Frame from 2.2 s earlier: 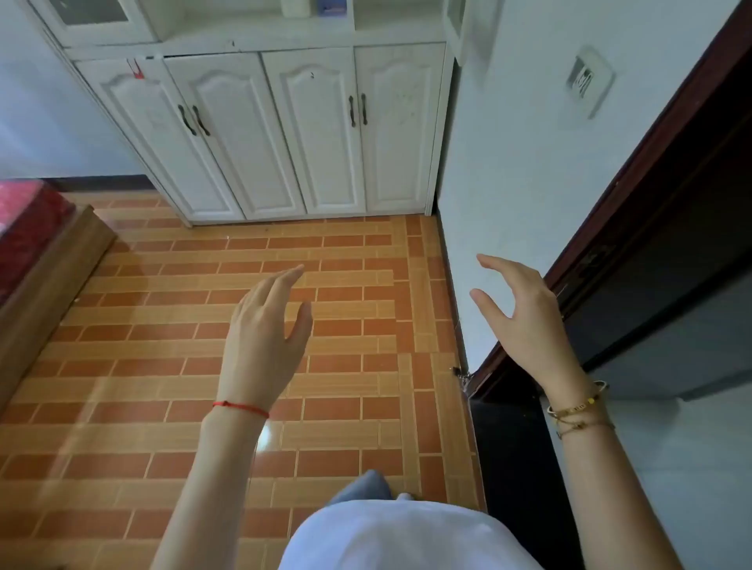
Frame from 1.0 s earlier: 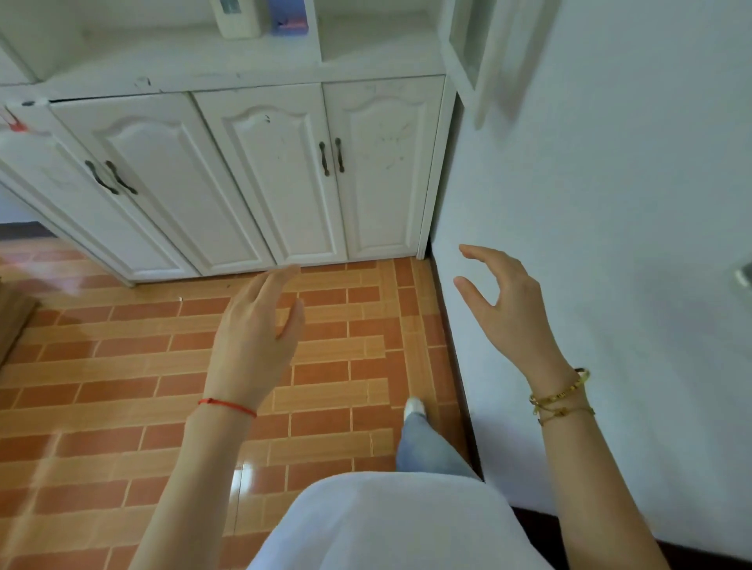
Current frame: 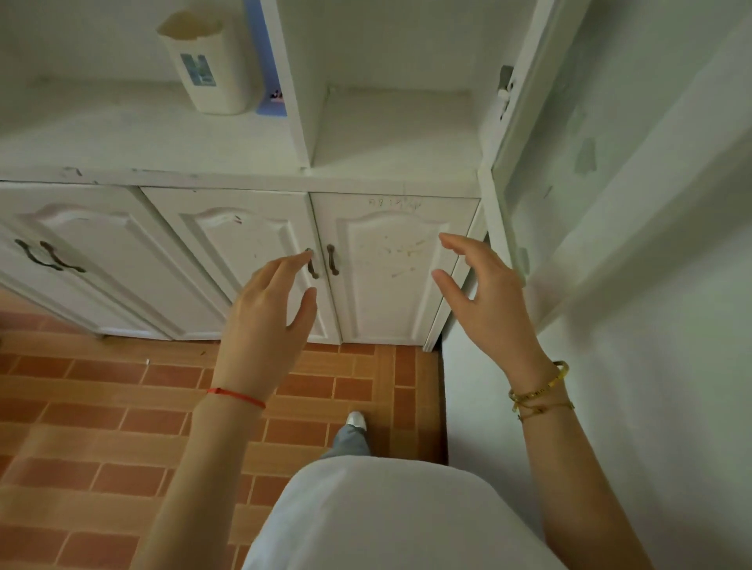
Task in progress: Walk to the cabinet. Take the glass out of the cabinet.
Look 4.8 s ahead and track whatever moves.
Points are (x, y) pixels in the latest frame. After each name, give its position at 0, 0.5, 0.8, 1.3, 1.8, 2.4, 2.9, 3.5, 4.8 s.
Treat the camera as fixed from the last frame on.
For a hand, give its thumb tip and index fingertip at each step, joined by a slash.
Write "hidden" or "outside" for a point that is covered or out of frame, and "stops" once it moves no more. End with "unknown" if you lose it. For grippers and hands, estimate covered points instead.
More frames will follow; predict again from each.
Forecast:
clear drinking glass: hidden hidden hidden outside outside outside outside hidden (379, 124)
left hand: (312, 292)/(308, 255) (307, 167)/(308, 135) (291, 54)/(291, 15) outside outside outside outside outside (256, 164)/(257, 142)
right hand: (436, 272)/(443, 235) (414, 158)/(426, 127) (422, 34)/outside outside outside outside outside unknown

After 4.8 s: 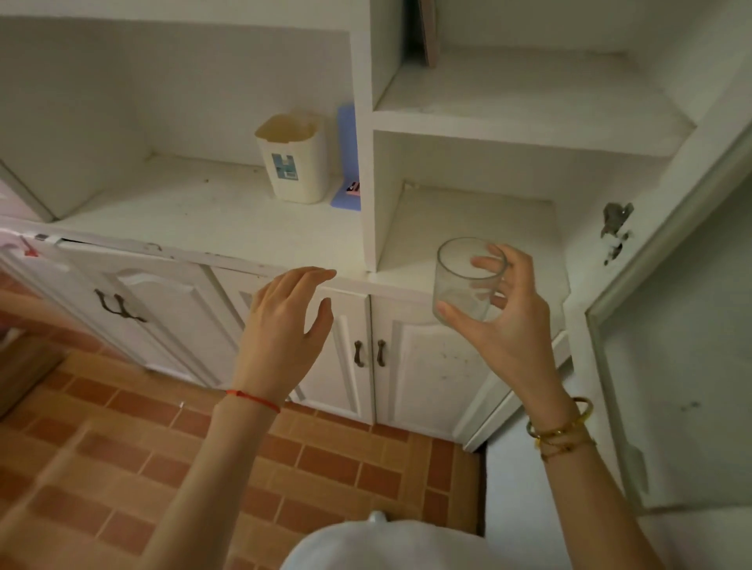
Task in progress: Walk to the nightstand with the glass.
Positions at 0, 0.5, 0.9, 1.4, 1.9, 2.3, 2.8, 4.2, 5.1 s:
clear drinking glass: (468, 282) (421, 317) (329, 317) (158, 282) (31, 302) outside outside outside hidden
left hand: (323, 303)/(329, 277) (303, 363)/(304, 335) (224, 403)/(220, 375) (59, 391)/(50, 368) outside outside outside unknown
right hand: (435, 308)/(484, 248) (395, 345)/(428, 284) (311, 352)/(330, 284) (144, 315)/(148, 254) (12, 332)/outside outside outside unknown

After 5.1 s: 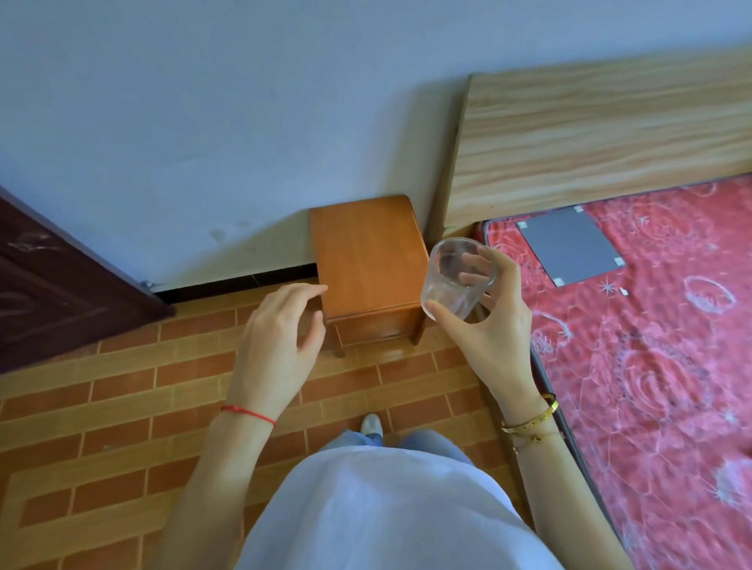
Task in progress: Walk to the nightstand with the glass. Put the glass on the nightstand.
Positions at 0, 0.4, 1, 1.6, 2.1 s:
clear drinking glass: (456, 280) (448, 211) (441, 148) (392, 163) (378, 202)
left hand: (317, 314)/(322, 291) (326, 236)/(330, 219) (351, 176)/(350, 165) (337, 197)/(334, 186) (345, 244)/(338, 236)
right hand: (430, 302)/(479, 246) (427, 231)/(466, 184) (426, 166)/(450, 126) (382, 175)/(397, 150) (371, 212)/(382, 193)

